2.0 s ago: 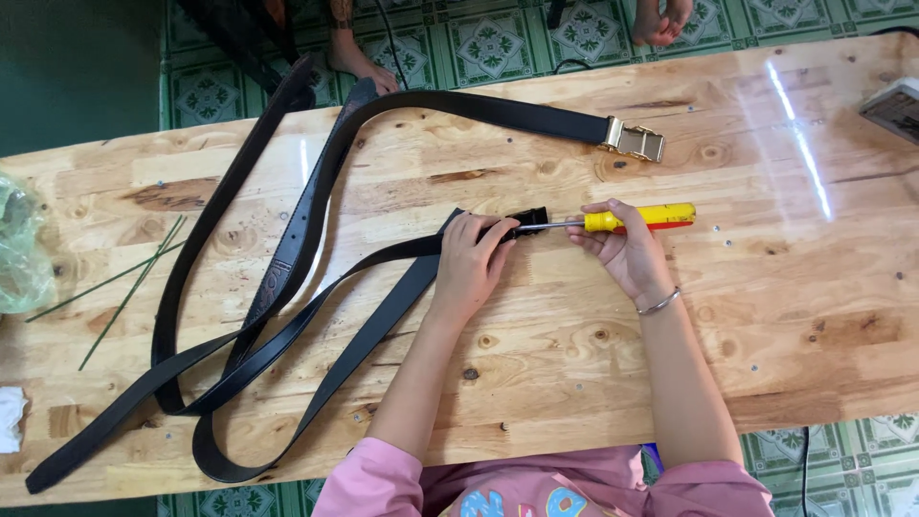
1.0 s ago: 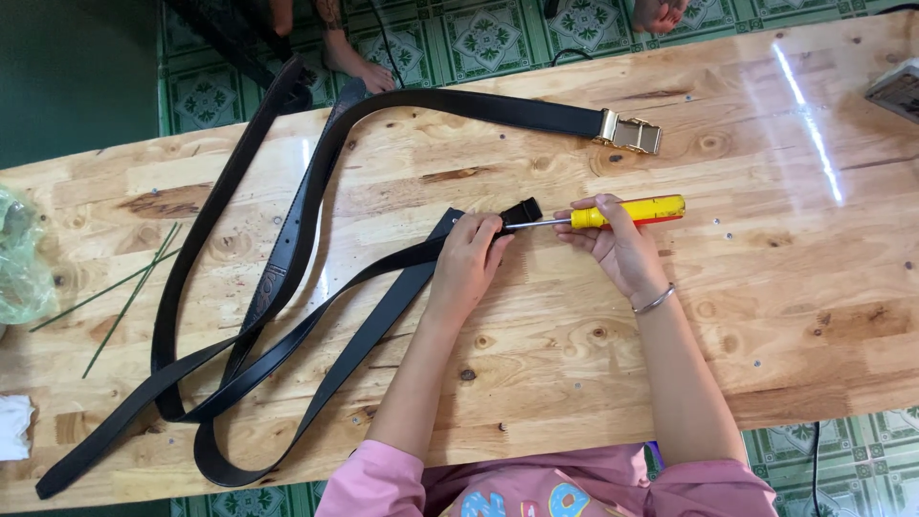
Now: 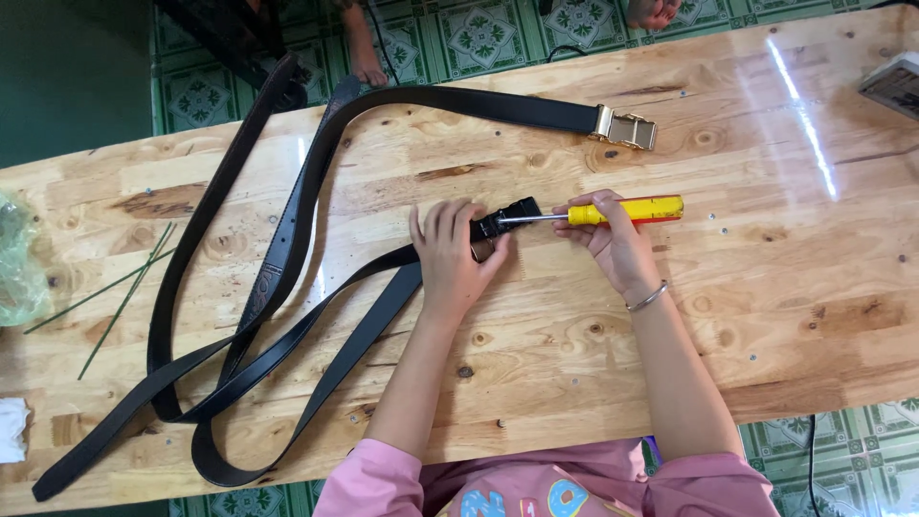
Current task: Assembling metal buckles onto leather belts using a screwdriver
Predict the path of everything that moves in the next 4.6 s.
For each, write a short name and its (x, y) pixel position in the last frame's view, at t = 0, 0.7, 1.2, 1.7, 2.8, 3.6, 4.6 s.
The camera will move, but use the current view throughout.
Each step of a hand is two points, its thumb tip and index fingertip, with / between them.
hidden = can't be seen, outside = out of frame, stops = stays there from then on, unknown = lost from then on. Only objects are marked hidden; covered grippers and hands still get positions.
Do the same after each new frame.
yellow and red screwdriver: (595, 214) (596, 234) (578, 268) (593, 259) (588, 238) (584, 268) (541, 250)
black clamp buckle: (513, 217) (523, 215) (549, 200) (560, 194) stops
silver pin buckle: hidden hidden (489, 248) (478, 249) (537, 253) (538, 238) hidden
small dark leather tab: hidden hidden hidden (455, 225) (510, 265) stops
left hand: (508, 235)/(480, 211) (504, 236)/(493, 213) (485, 229)/(479, 211) (434, 222)/(430, 200) (544, 290)/(504, 248) (531, 280)/(507, 247) (533, 290)/(521, 232)
right hand: (596, 198)/(573, 201) (587, 219)/(576, 223) (555, 250)/(556, 243) (569, 232)/(568, 230) (562, 227)/(583, 230) (550, 261)/(582, 245) (524, 268)/(555, 230)

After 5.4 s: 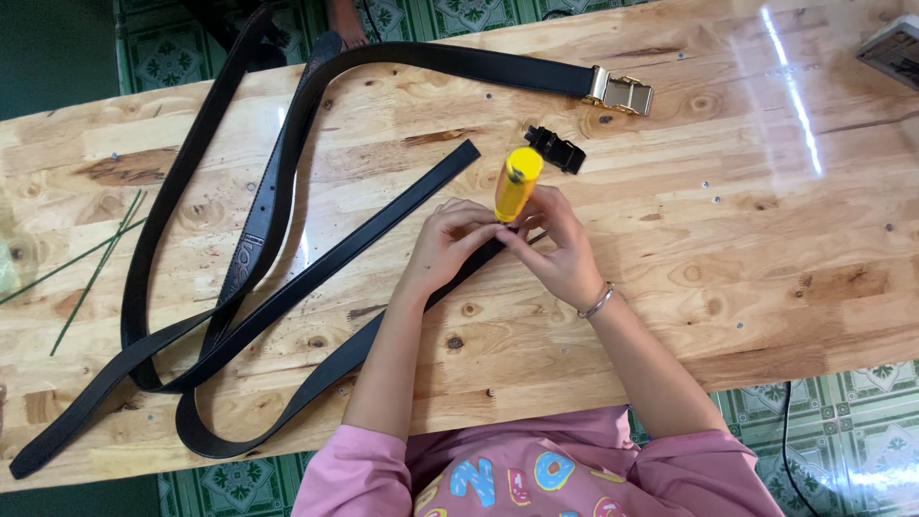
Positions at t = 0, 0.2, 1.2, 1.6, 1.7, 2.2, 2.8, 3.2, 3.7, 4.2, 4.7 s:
yellow and red screwdriver: (511, 198) (529, 216) (519, 195) (526, 203) (531, 211) (500, 197) (518, 177) (532, 187) (534, 201) (525, 219) (519, 197)
right hand: (501, 235)/(520, 187) (491, 235)/(500, 215) (505, 223)/(511, 212) (504, 228)/(511, 216) (501, 230)/(507, 221) (483, 229)/(500, 212) (502, 218)/(502, 214) (507, 219)/(511, 212) (505, 223)/(509, 217) (495, 233)/(500, 222) (498, 225)/(506, 212)

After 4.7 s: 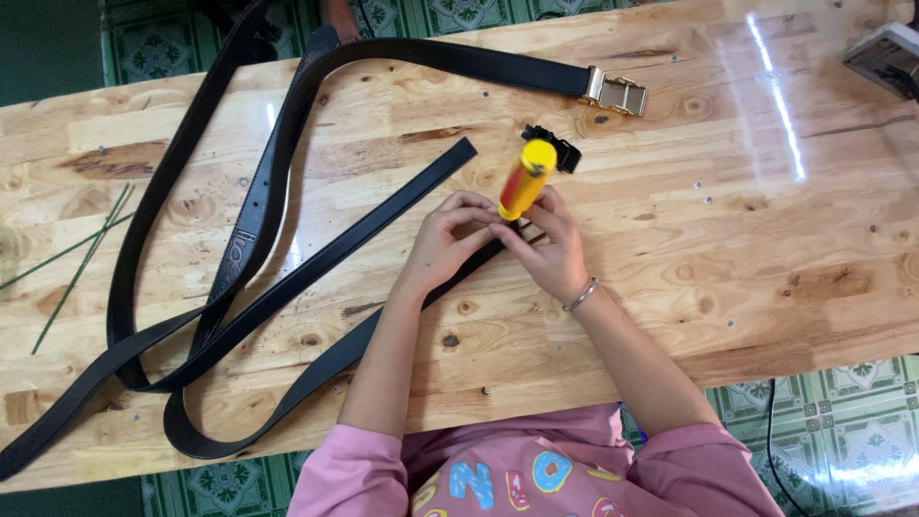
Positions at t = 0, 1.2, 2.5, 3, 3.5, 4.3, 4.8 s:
yellow and red screwdriver: (518, 194) (526, 195) (509, 202) (500, 223) (530, 228) (507, 207) (528, 203)
silver pin buckle: (530, 230) hidden hidden (532, 207) (521, 207) (530, 218) (536, 225)

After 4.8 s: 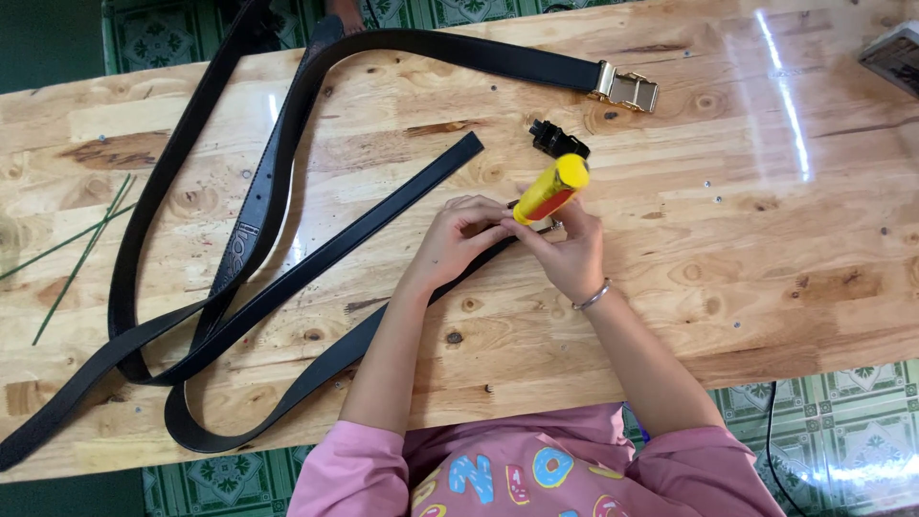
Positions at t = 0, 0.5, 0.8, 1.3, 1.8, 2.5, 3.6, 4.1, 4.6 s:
yellow and red screwdriver: (537, 200) (532, 214) (522, 213) (522, 207) (518, 191) (524, 211) (526, 222) (532, 194) (544, 204)
silver pin buckle: (544, 223) hidden hidden hidden (537, 221) hidden (530, 202) hidden hidden
left hand: (513, 230)/(514, 218) (512, 234)/(518, 220) (511, 234)/(514, 219) (510, 230)/(509, 216) (511, 231)/(512, 221) (511, 235)/(511, 219) (497, 237)/(496, 225) stops
right hand: (508, 224)/(521, 203) (500, 227)/(506, 212) (511, 228)/(520, 210) (507, 225)/(511, 212) (501, 228)/(523, 209) (508, 228)/(515, 214) (501, 229)/(507, 215) (504, 219)/(514, 200) (503, 223)/(507, 211)

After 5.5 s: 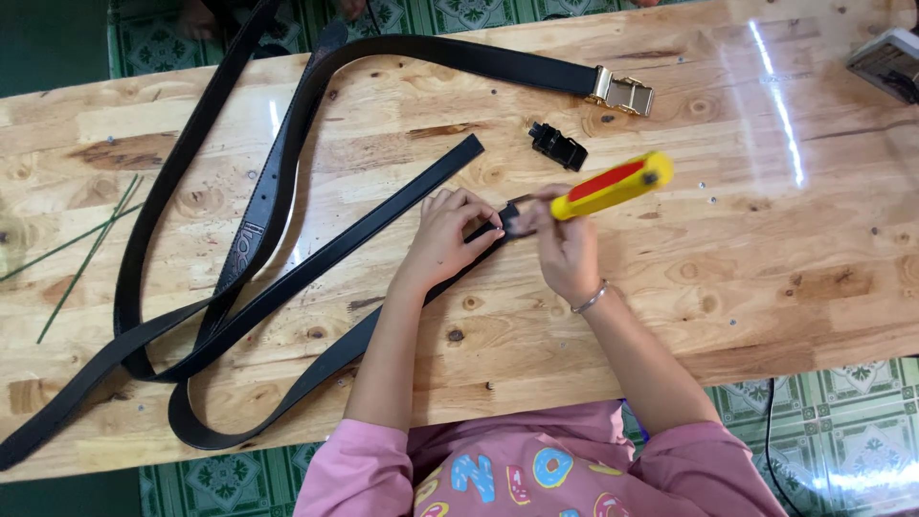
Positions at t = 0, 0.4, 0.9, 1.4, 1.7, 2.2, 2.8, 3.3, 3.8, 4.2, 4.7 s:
yellow and red screwdriver: (584, 198) (388, 343) (447, 391) (606, 127) (590, 150) (560, 166) (564, 166) (573, 158) (601, 149) (608, 144) (641, 143)
silver pin buckle: (528, 211) (539, 211) (535, 212) (531, 213) (533, 214) (539, 216) (543, 222) (549, 220) (548, 209) (554, 204) (578, 193)
small dark leather tab: (508, 220) (513, 220) (509, 222) (504, 224) (503, 225) (510, 224) (514, 227) (514, 224) (526, 219) (531, 219) (558, 204)
left hand: (499, 238)/(496, 228) (510, 229)/(499, 221) (497, 207)/(492, 196) (477, 194)/(480, 189) (482, 230)/(493, 206) (490, 220)/(496, 210) (490, 223)/(494, 201) (511, 242)/(500, 206) (502, 224)/(506, 196) (512, 225)/(518, 202) (521, 235)/(519, 200)
right hand: (540, 209)/(530, 207) (472, 474)/(472, 415) (508, 306)/(519, 291) (586, 147)/(578, 161) (576, 164)/(574, 173) (550, 183)/(551, 175) (551, 182)/(550, 175) (562, 176)/(558, 171) (591, 159)/(584, 172) (601, 154)/(592, 171) (635, 148)/(625, 165)

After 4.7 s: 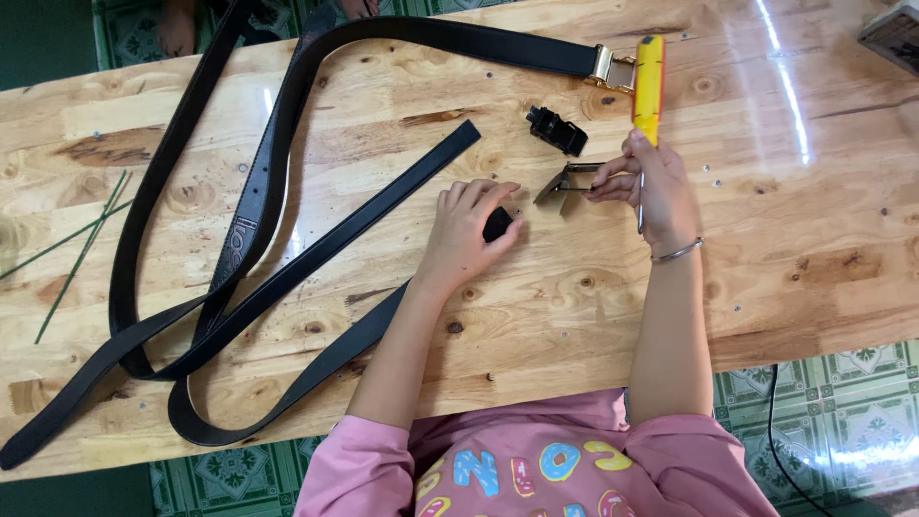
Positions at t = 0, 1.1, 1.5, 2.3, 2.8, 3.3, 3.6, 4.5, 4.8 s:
yellow and red screwdriver: (645, 126) (724, 120) (712, 127) (678, 125) stops
silver pin buckle: (579, 180) (638, 165) (635, 160) (628, 157) (615, 143) (534, 174) (516, 182) (508, 189) (515, 195)
small dark leather tab: (559, 191) (479, 180) (493, 188) (499, 187) (490, 196) (475, 218) (467, 205) stops
left hand: (521, 225)/(517, 188) (479, 179)/(468, 150) (490, 179)/(489, 174) (482, 179)/(502, 167) (481, 179)/(491, 178) (477, 199)/(493, 182) (491, 185)/(498, 178) (486, 179)/(495, 171) (495, 178)/(504, 169)
right hand: (638, 131)/(628, 149) (702, 119)/(691, 136) (688, 141)/(705, 145) (640, 165)/(640, 135) (620, 168)/(625, 151) (548, 193)/(548, 174) (532, 181)/(527, 164) (511, 200)/(509, 184) (516, 202)/(517, 188)

